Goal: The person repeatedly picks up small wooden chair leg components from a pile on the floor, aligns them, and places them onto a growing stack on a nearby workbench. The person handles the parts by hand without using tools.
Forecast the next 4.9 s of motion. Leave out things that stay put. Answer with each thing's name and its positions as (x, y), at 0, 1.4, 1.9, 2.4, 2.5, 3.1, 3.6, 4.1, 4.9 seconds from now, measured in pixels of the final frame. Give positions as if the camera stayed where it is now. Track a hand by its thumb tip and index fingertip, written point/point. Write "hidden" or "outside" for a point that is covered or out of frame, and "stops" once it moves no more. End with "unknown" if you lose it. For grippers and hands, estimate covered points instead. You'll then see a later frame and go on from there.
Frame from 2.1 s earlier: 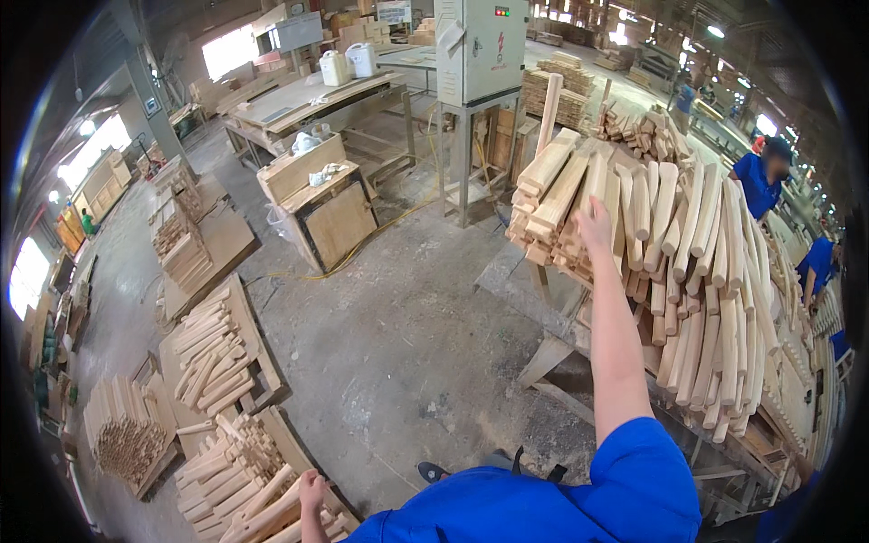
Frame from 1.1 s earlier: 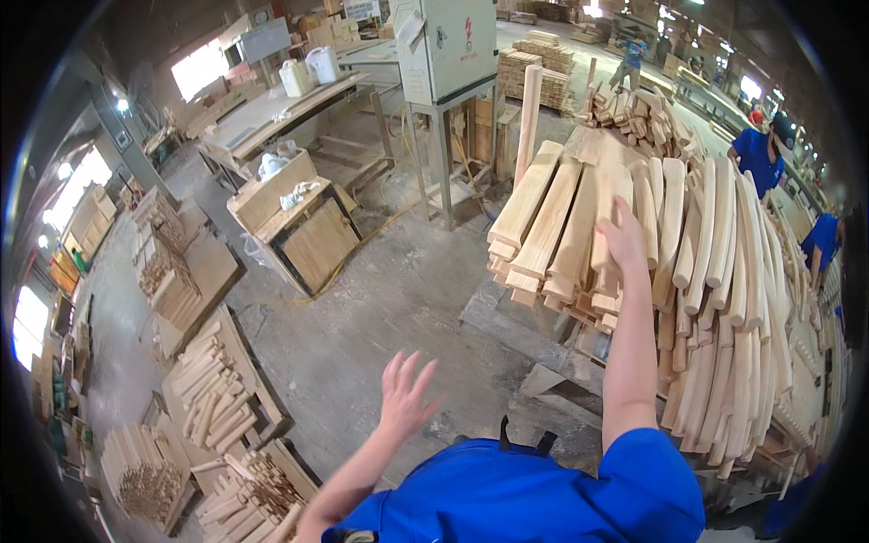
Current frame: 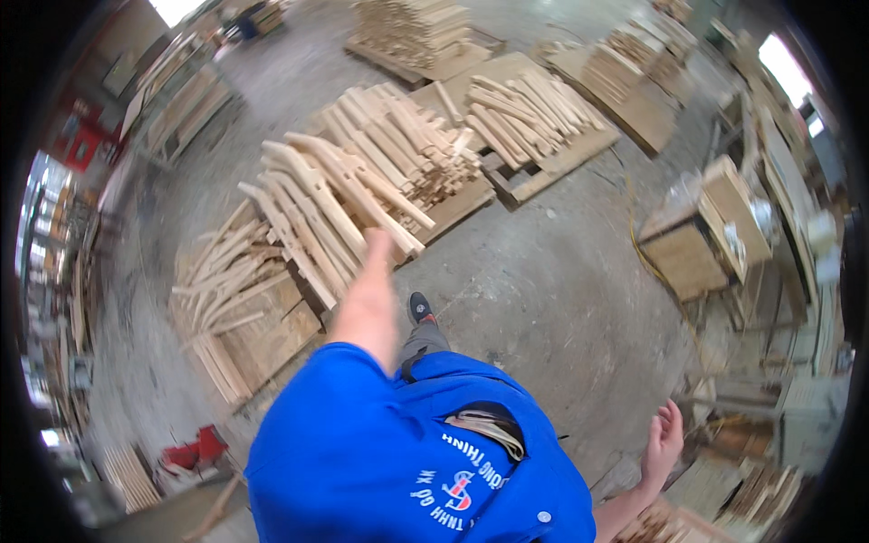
bundle of wide curved wooden slats: (384, 140) (384, 140) (397, 115) (385, 116) (380, 116) (383, 110) (392, 102) (405, 113) (416, 128)
left hand: (385, 221)/(388, 230) (431, 205)/(435, 209) (419, 206)/(421, 202) (440, 190)/(442, 194) (436, 186)/(431, 194) (416, 171)/(422, 184) (403, 158)/(411, 163) (421, 178)/(428, 183) (417, 177)/(422, 184)
right hand: (656, 420)/(668, 404) (459, 133)/(464, 143) (444, 141)/(443, 152) (453, 131)/(453, 143) (451, 131)/(450, 143) (452, 129)/(452, 141) (440, 124)/(438, 137) (450, 135)/(450, 148) (453, 141)/(456, 159)

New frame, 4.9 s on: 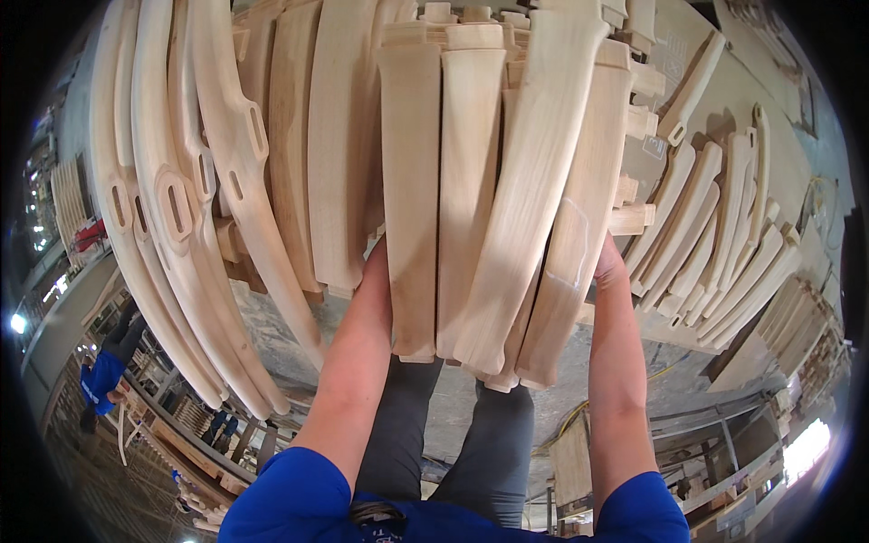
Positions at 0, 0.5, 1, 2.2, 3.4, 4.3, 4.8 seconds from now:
bundle of wide curved wooden slats: (496, 204) (526, 220) (483, 401) outside outside outside outside
left hand: (431, 182)/(443, 178) (435, 195)/(453, 188) (315, 449)/(343, 387) outside outside outside (342, 539)/(344, 535)
right hand: (593, 198)/(561, 195) (605, 204)/(561, 192) (623, 437)/(577, 340) outside outside outside outside

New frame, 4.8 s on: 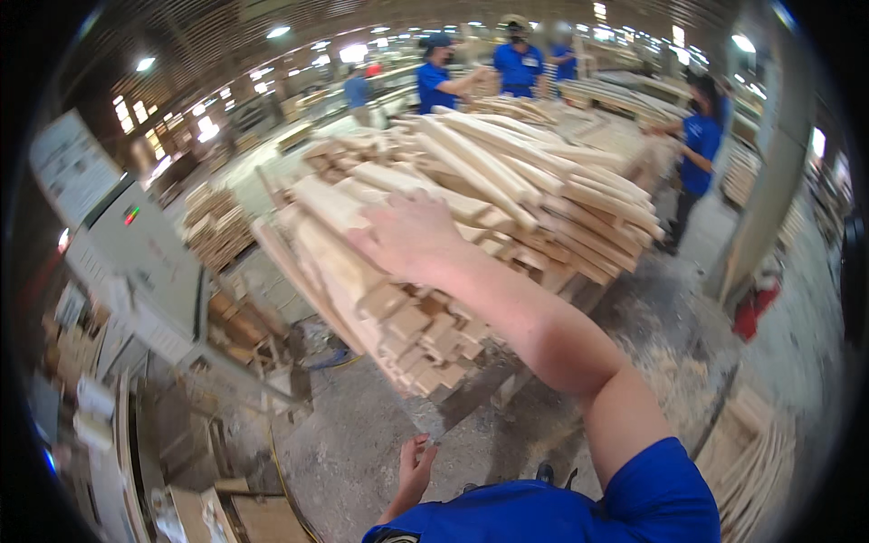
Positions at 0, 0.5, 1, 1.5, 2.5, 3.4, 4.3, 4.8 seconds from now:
bundle of wide curved wooden slats: (369, 247) (423, 241) stops
bundle of curved wooden chair legs: hidden (747, 407) (747, 407) (747, 407) (747, 407) (752, 418) (736, 368) (719, 369)
left hand: (434, 450)/(428, 439) (523, 461)/(520, 448) (590, 422)/(583, 419) (665, 346)/(658, 346) (744, 396)/(746, 394) (744, 419)/(751, 417) (733, 384)/(727, 371) (714, 384)/(706, 384)
right hand: (365, 230)/(372, 216) (616, 493)/(620, 485) (668, 490)/(670, 487) (685, 490)/(675, 498) (736, 414)/(725, 409) (725, 440)/(717, 435) (728, 395)/(723, 402) (716, 385)/(713, 391)

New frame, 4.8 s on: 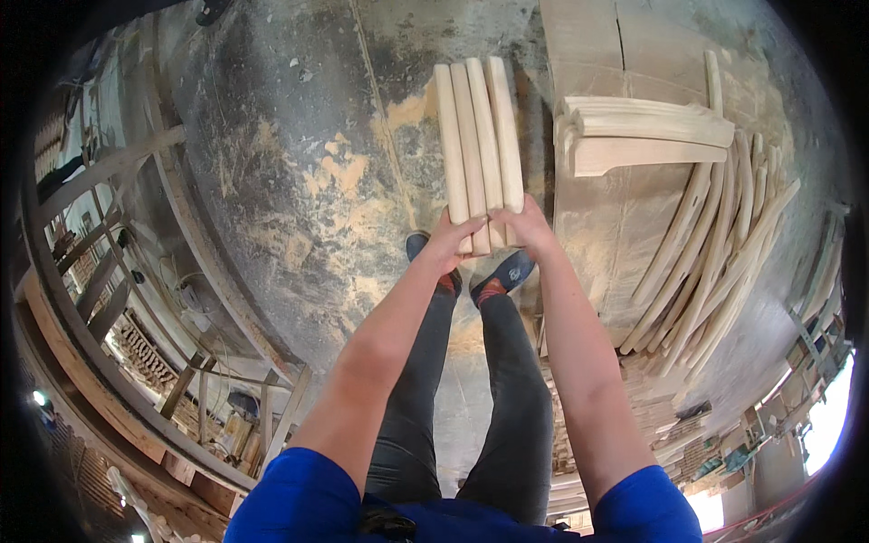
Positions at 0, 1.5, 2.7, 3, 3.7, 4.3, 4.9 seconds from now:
bundle of curved wooden chair legs: (478, 152) (460, 223) outside outside outside outside outside
left hand: (482, 222)/(469, 203) (470, 291)/(466, 271) outside outside outside outside/(249, 542) outside
right hand: (492, 213)/(503, 200) (492, 288)/(487, 274) outside outside outside outside/(214, 537) outside

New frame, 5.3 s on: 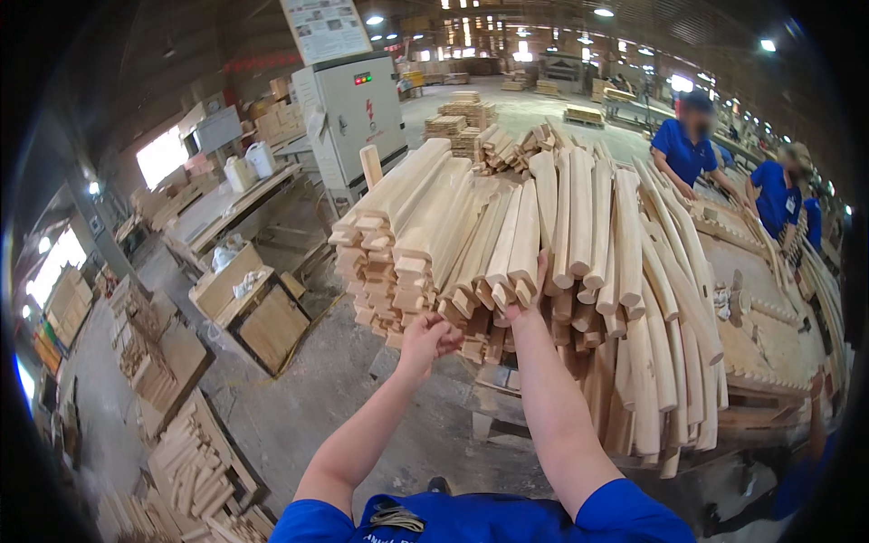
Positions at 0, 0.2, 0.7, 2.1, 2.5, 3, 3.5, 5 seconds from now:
bundle of wide curved wooden slats: (405, 210) (405, 210) (420, 211) (449, 228) hidden hidden hidden hidden
bundle of curved wooden chair legs: (498, 244) (512, 248) (508, 261) hidden hidden hidden hidden hidden
left hand: (446, 320)/(447, 322) (385, 319)/(389, 324) (365, 226)/(386, 222) (458, 487)/(453, 487) outside outside outside outside
right hand: (547, 252)/(513, 246) (560, 249)/(534, 240) (482, 203)/(481, 217) (477, 498)/(493, 479) outside outside outside outside

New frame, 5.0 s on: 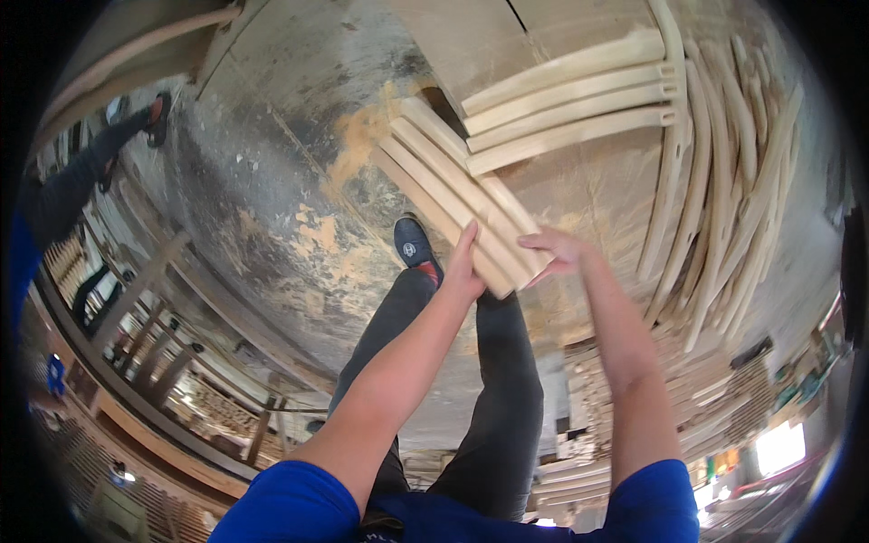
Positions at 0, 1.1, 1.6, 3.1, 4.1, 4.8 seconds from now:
bundle of curved wooden chair legs: (459, 197) (328, 305) (321, 322) (362, 471) outside outside
left hand: (477, 221)/(488, 217) (385, 320)/(390, 308) (369, 327)/(380, 318) (401, 465)/(409, 453) outside outside
right hand: (524, 241)/(510, 234) (390, 323)/(398, 306) (376, 335)/(387, 320) (414, 462)/(418, 449) outside outside

